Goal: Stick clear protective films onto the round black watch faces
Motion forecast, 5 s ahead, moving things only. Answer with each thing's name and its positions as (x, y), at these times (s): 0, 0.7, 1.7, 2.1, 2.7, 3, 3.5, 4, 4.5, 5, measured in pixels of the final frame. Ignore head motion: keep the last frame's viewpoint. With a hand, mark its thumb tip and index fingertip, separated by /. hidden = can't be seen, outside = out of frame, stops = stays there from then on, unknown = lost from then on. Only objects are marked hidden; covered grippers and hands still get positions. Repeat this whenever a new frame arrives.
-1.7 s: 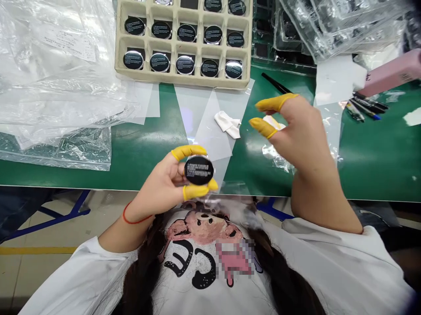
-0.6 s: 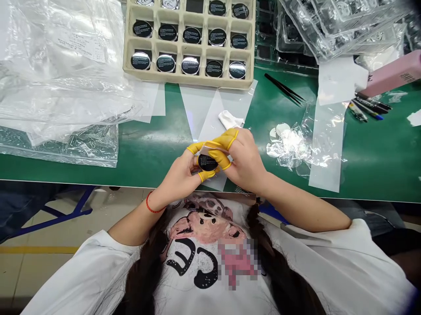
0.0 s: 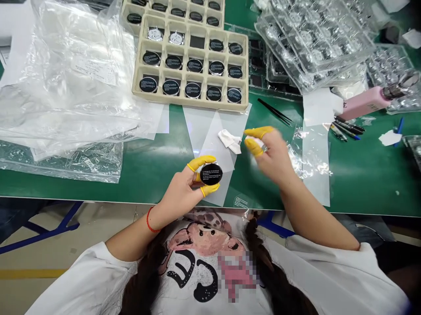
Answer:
round black watch face: (211, 174) (200, 44) stops
round black watch face: (176, 38) (176, 38) (209, 173) (206, 171) (208, 172) (208, 175) (206, 172) (179, 164) (175, 159) (185, 159)
small white wiping cloth: (230, 141) (230, 141) (230, 141) (230, 141) (224, 155) (205, 166) (209, 160) (224, 141) stops
clear protective film sheet: (236, 201) (231, 188) (231, 188) (231, 188) (231, 188) (230, 182) (229, 172) (228, 163) (211, 162) (216, 177)
left hand: (220, 185)/(212, 162) (202, 175)/(207, 163) (218, 187)/(207, 153) (218, 186)/(210, 160) (220, 187)/(208, 163) (218, 188)/(209, 163) (222, 185)/(207, 161) (203, 174)/(180, 152) (193, 166)/(184, 156) (206, 170)/(187, 150)
right hand: (243, 144)/(241, 138) (199, 28)/(197, 31) (208, 172)/(208, 165) (252, 161)/(249, 157) (218, 155)/(217, 156) (208, 173)/(204, 171) (213, 163)/(211, 160) (242, 145)/(233, 138) (236, 160)/(233, 152) (248, 152)/(251, 156)

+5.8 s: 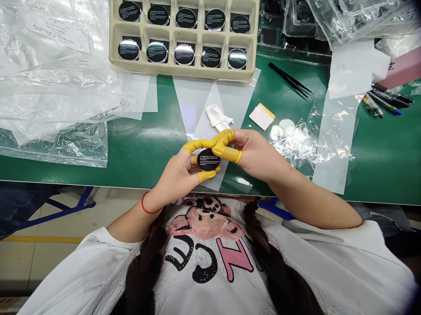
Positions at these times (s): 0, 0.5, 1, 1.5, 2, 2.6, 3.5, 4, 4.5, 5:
small yellow and white scraper card: (262, 116) (262, 116) (262, 116) (262, 116) (261, 115) (216, 141) (224, 171) (212, 174) (217, 148) (256, 130)
left hand: (218, 173)/(210, 147) (218, 173)/(210, 147) (218, 173)/(210, 148) (217, 172)/(210, 147) (217, 172)/(212, 148) (217, 173)/(213, 146) (217, 175)/(213, 148) (214, 175)/(214, 150) (215, 178)/(215, 152) (219, 178)/(218, 151)
right hand: (206, 153)/(215, 153) (210, 154)/(216, 153) (212, 154)/(215, 153) (239, 129)/(240, 125) (260, 122)/(262, 120) (220, 145)/(219, 141) (226, 175)/(218, 172) (218, 173)/(213, 172) (224, 153)/(219, 151) (248, 139)/(244, 130)

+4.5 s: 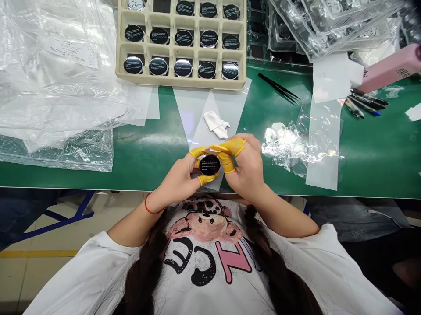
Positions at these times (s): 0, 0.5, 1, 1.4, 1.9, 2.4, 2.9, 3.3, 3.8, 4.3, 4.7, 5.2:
round black watch face: (210, 164) (214, 165) outside (163, 13) (162, 9) (161, 4) stops
round black watch face: (136, 3) (136, 3) (136, 3) (136, 3) (132, 5) (199, 156) (208, 157) (210, 159) (201, 181) (198, 154) (195, 156) (195, 157)
small white wiping cloth: (216, 124) (216, 124) (216, 124) (216, 124) (216, 124) (216, 124) (216, 124) (216, 124) (216, 124) (214, 122) (191, 150) (192, 150)
small yellow and white scraper card: (216, 150) (250, 133) (255, 136) stops
clear protective film sheet: hidden (233, 183) hidden hidden hidden hidden hidden hidden (237, 190) (225, 180) (224, 177) (222, 174)
left hand: (215, 178)/(214, 154) (218, 178)/(217, 153) (199, 163)/(198, 144) (198, 166)/(204, 151) (191, 157)/(200, 148) (196, 154)/(192, 142) (219, 170)/(210, 142) (211, 172)/(208, 146) (210, 210)/(215, 163) (214, 167)/(198, 144) stops
right hand: (222, 154)/(217, 152) (243, 141)/(240, 133) outside outside (132, 17)/(137, 14) (206, 154)/(202, 150) (215, 152)/(213, 157) (204, 167)/(207, 163) (291, 122)/(291, 128) (214, 122)/(212, 121) (194, 155)/(192, 155) (196, 153)/(195, 154)

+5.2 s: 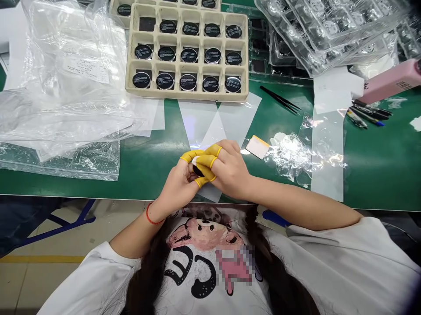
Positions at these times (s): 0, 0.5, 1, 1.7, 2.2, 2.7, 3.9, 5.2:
round black watch face: (199, 167) (196, 162) (182, 165) (204, 169) (211, 171) stops
small white wiping cloth: (196, 161) (224, 131) stops
clear protective film sheet: (225, 185) (224, 182) (212, 186) (228, 183) (232, 197) (231, 195) stops
left hand: (215, 180)/(203, 155) (210, 172)/(192, 152) (203, 170)/(176, 155) (217, 176)/(203, 157) (222, 185)/(214, 159) stops
right hand: (200, 164)/(199, 165) (226, 142)/(221, 135) (204, 184)/(198, 182) (221, 152)/(224, 153) (215, 163)/(220, 165) stops

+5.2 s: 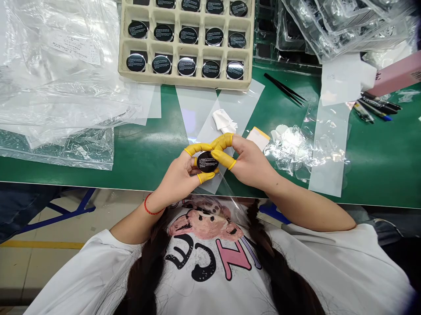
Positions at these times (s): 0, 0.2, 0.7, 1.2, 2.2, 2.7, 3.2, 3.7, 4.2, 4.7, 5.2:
round black watch face: (207, 161) (207, 161) (207, 161) (208, 163) (206, 164) (207, 162) (207, 163) (207, 166) (208, 165) (210, 166) outside
small yellow and white scraper card: (259, 138) (259, 138) (259, 138) (258, 137) (210, 163) (218, 174) (207, 174) (209, 159) (248, 134) (263, 136) (263, 136)
clear protective film sheet: (227, 186) (227, 186) (227, 186) (228, 190) (225, 194) (226, 193) (222, 197) (219, 202) (226, 195) (228, 205) (209, 172)
left hand: (216, 175)/(210, 149) (216, 175)/(211, 149) (216, 174)/(210, 150) (217, 174)/(210, 150) (215, 175)/(211, 151) (216, 175)/(209, 150) (213, 176)/(211, 152) (212, 176)/(212, 154) (218, 178)/(211, 153) (219, 177)/(211, 149) (167, 164)/(170, 155)
right hand: (212, 152)/(215, 156) (211, 152)/(215, 156) (230, 138)/(230, 138) (254, 140)/(259, 142) (221, 159)/(212, 160) (228, 173)/(221, 172) (216, 176)/(210, 172) (219, 161)/(215, 161) (249, 135)/(253, 123) (214, 160)/(209, 143) outside

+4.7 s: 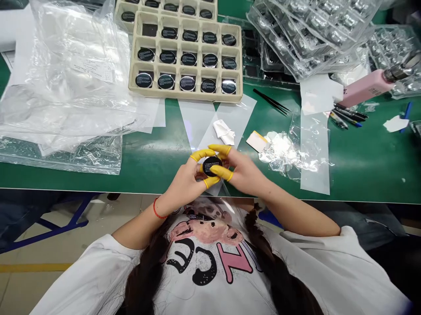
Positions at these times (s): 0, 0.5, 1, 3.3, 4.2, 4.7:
round black watch face: (212, 166) (158, 6) (132, 3) hidden hidden hidden
clear protective film sheet: (229, 203) (211, 172) (193, 139) hidden hidden hidden
clear plastic tray of watch parts: (319, 19) (319, 19) (319, 19) outside (198, 41) (195, 60)
left hand: (220, 177)/(212, 153) (172, 167)/(175, 158) (158, 142)/(158, 126) outside (146, 76)/(150, 70) (162, 95)/(168, 93)
right hand: (215, 162)/(210, 148) outside (171, 54)/(176, 63) (327, 121)/(326, 117) (300, 88)/(291, 83) (234, 103)/(225, 102)

